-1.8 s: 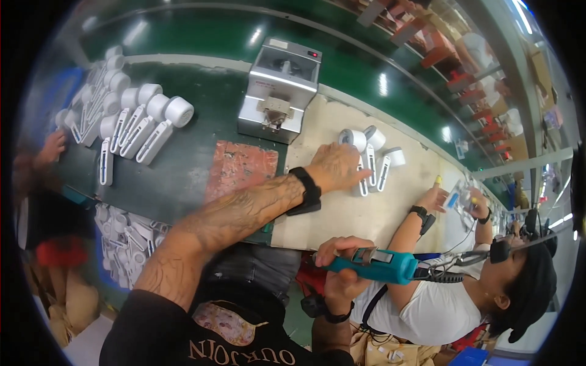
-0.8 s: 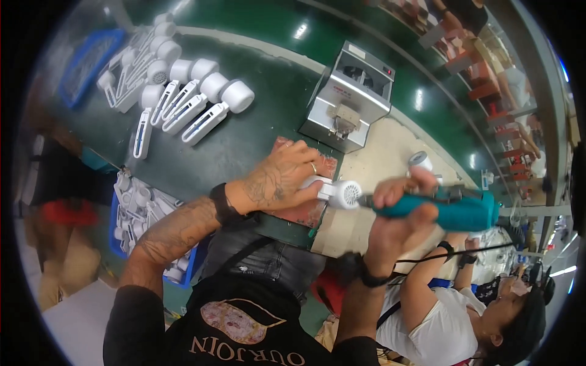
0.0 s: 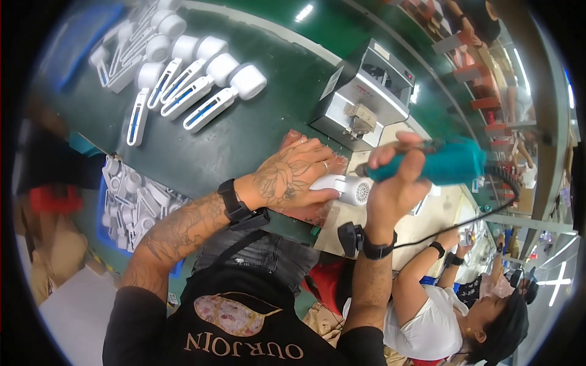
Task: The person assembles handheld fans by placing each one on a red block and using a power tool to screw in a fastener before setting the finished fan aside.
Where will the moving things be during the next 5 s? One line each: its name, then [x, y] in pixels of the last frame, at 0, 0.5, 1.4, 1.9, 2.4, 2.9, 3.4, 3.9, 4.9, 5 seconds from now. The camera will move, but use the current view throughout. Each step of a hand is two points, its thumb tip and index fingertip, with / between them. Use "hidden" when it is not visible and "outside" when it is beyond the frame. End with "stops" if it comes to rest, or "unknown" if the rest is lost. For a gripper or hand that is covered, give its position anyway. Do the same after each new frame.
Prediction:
teal electric screwdriver: [428, 164] [414, 173] [422, 116] [420, 194] [414, 201] [370, 244] [358, 244] [423, 269] [413, 243] [413, 243]
white handheld fan: [333, 186] [331, 185] [330, 184] [331, 182] [339, 191] [303, 182] [96, 83] [103, 80] stops
white handheld fan: [420, 184] [420, 184] [420, 184] [420, 184] [420, 184] [420, 184] [420, 184] [420, 184] [379, 205] [376, 205]
left hand: [329, 193]/[334, 166] [331, 196]/[334, 168] [329, 191]/[337, 172] [328, 186]/[334, 166] [336, 194]/[340, 175] [287, 189]/[291, 169] [105, 96]/[97, 86] [386, 190]/[392, 168] [369, 207]/[369, 194] [363, 208]/[364, 196]
right hand: [420, 149]/[397, 133] [400, 163]/[383, 157] [402, 98]/[388, 101] [410, 187]/[392, 164] [401, 192]/[387, 187] [437, 280]/[423, 237] [406, 263]/[397, 228] [407, 263]/[405, 242] [400, 245]/[391, 221] [400, 243]/[390, 220]

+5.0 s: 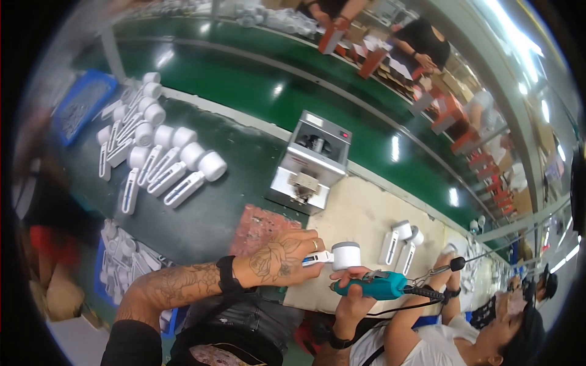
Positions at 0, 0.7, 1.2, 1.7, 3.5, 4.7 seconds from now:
teal electric screwdriver: [374, 286] [379, 289] [367, 180] [353, 193] [352, 239] hidden
white handheld fan: [328, 257] [301, 252] [296, 248] [288, 245] [289, 243] [98, 153]
left hand: [319, 262]/[319, 251] [297, 262]/[300, 245] [293, 257]/[298, 236] [290, 255]/[293, 230] [287, 250]/[290, 230] [106, 169]/[97, 157]
right hand: [355, 288]/[350, 269] [389, 301]/[365, 256] [362, 168]/[343, 160] [341, 178]/[327, 184] [347, 232]/[330, 218] [368, 308]/[347, 271]

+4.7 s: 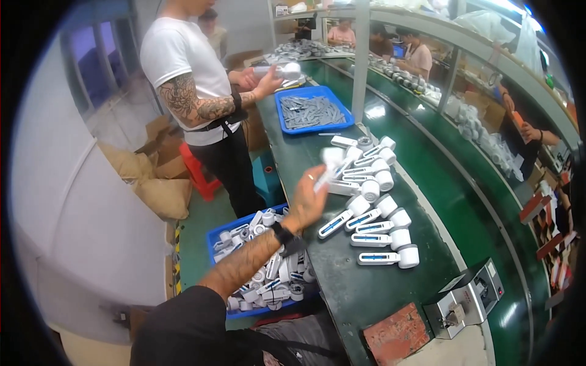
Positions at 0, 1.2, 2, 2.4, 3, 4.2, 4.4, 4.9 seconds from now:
teal electric screwdriver: hidden outside [495, 343] [490, 316] [469, 354] [486, 323] [465, 364] outside
white handheld fan: [327, 169] [312, 163] stops
white handheld fan: hidden outside [416, 349] [413, 342] [415, 345] stops
left hand: [327, 188]/[325, 172] outside [403, 355]/[417, 344] [403, 354]/[417, 342] [402, 355]/[419, 339] [404, 348]/[418, 338] stops
right hand: outside outside [499, 331]/[493, 319] [487, 305]/[478, 304] [466, 343]/[460, 336] [484, 311]/[475, 311] [471, 350]/[464, 341] [454, 357]/[445, 354]

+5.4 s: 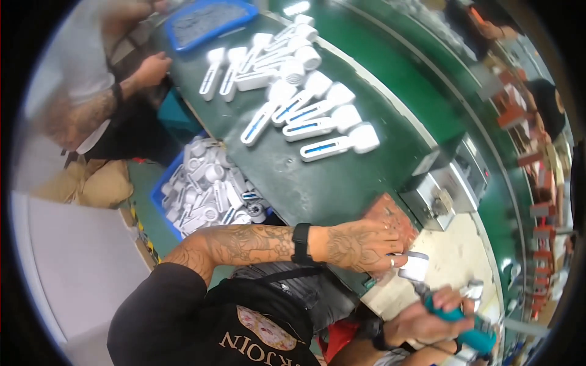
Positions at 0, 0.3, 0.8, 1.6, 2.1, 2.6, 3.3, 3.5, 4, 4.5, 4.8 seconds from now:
teal electric screwdriver: [460, 322] [437, 319] [400, 312] [425, 361] [452, 315] [498, 241] [495, 207] [491, 209] [477, 253] [471, 249] [493, 220]
white handheld fan: [401, 264] [270, 93] [235, 48] hidden hidden hidden hidden hidden hidden hidden hidden
white handheld fan: [469, 294] [469, 294] [469, 294] [470, 289] [423, 274] [408, 255] [405, 248] stops
left hand: [384, 262]/[396, 250] [266, 108]/[261, 90] [292, 66]/[296, 54] [464, 296]/[468, 281] [408, 274]/[416, 264] [395, 259]/[410, 240] [396, 256]/[411, 235] stops
right hand: [471, 319]/[465, 300] [445, 332]/[437, 304] [436, 331]/[430, 304] [407, 354]/[423, 334] [447, 308]/[445, 291] [502, 232]/[485, 211] [491, 194]/[478, 187] [487, 194]/[472, 193] [475, 245]/[461, 229] [466, 236]/[451, 233] [488, 202]/[474, 197]

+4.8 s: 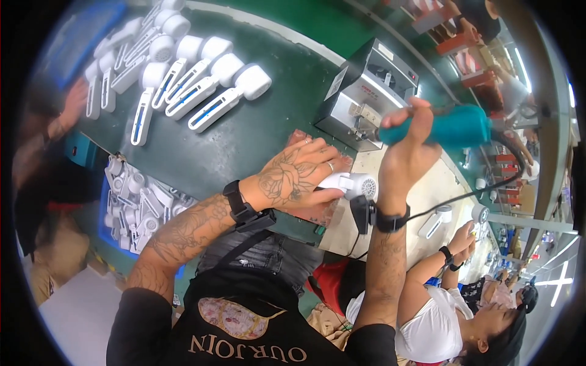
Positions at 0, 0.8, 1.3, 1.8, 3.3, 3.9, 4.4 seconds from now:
teal electric screwdriver: [436, 128] [427, 196] [419, 191] [415, 267] hidden [382, 255] [392, 252]
white handheld fan: [344, 184] [345, 184] [346, 182] [325, 179] [133, 60] [136, 37] [138, 35]
left hand: [337, 193]/[345, 167] [336, 189]/[348, 168] [336, 188]/[347, 166] [303, 188]/[313, 169] [130, 75]/[128, 76] [139, 47]/[129, 60] [140, 50]/[126, 60]
right hand: [423, 110]/[404, 107] [426, 193]/[402, 165] [407, 185]/[390, 178] [423, 279]/[410, 236] [402, 266]/[391, 228] stops

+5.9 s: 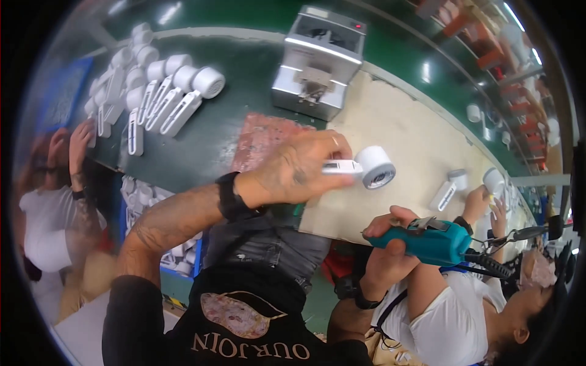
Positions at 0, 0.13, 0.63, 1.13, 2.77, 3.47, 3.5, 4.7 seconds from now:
teal electric screwdriver: [421, 242] [411, 231] [392, 223] [400, 226] [362, 110] [360, 49] [360, 50] [373, 142]
white handheld fan: [353, 167] [314, 146] [289, 164] [289, 166] [281, 152] [280, 154] stops
left hand: [344, 179]/[346, 157] [312, 165]/[309, 145] [295, 176]/[298, 156] [300, 183]/[297, 164] [302, 172]/[303, 141] [300, 170]/[307, 144] [299, 169]/[306, 143] [297, 171]/[302, 143]
right hand: [396, 245]/[396, 205] [385, 236]/[383, 197] [366, 228]/[364, 187] [405, 240]/[380, 172] [344, 99]/[333, 109] [336, 30]/[328, 46] [336, 32]/[328, 48] [353, 140]/[340, 133]

